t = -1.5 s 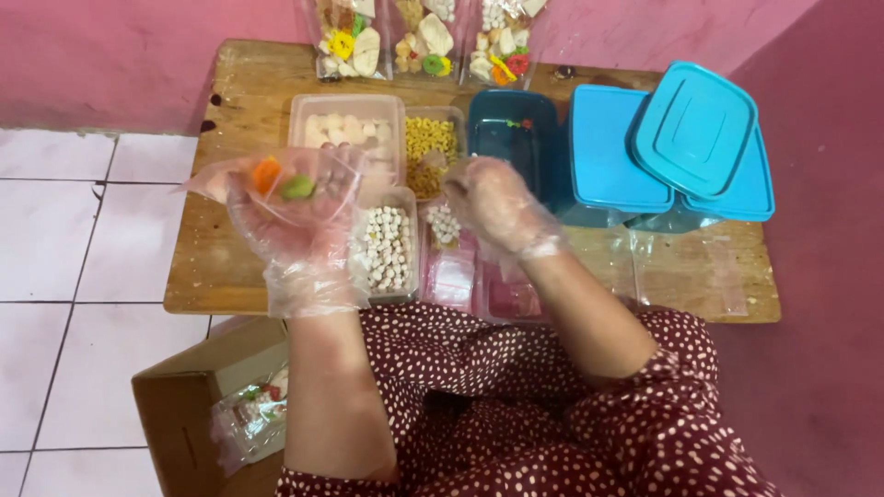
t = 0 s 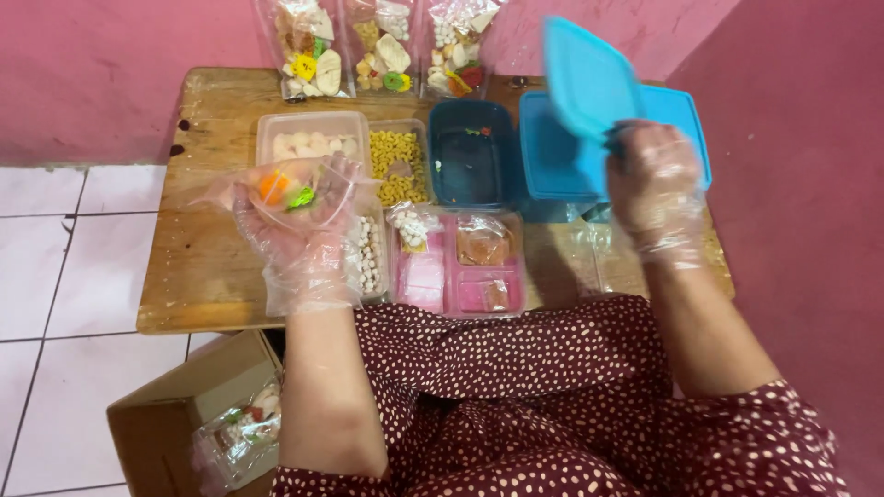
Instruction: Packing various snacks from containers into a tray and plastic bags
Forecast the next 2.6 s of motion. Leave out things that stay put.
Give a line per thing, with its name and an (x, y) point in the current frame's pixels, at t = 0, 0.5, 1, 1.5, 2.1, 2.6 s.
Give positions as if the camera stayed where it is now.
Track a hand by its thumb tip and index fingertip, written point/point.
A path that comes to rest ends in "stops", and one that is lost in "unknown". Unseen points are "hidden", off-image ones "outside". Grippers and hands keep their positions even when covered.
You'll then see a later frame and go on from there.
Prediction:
clear plastic bag with orange and green snacks: (287, 191) (253, 203) (261, 196) (284, 192) (288, 193) (368, 195)
turquoise ridged container lid: (591, 80) (468, 154) (471, 145) stops
small packet of white round snacks: (410, 228) (410, 228) (410, 228) (415, 222) (422, 213) (457, 228)
left hand: (246, 186)/(293, 161) (205, 193)/(260, 170) (208, 187)/(266, 167) (242, 181)/(265, 156) (245, 182)/(297, 159) (329, 185)/(407, 168)
right hand: (615, 152)/(614, 147) (474, 206)/(475, 204) (478, 215)/(486, 186) (386, 217)/(401, 217) (411, 214)/(411, 194) (470, 234)/(483, 222)

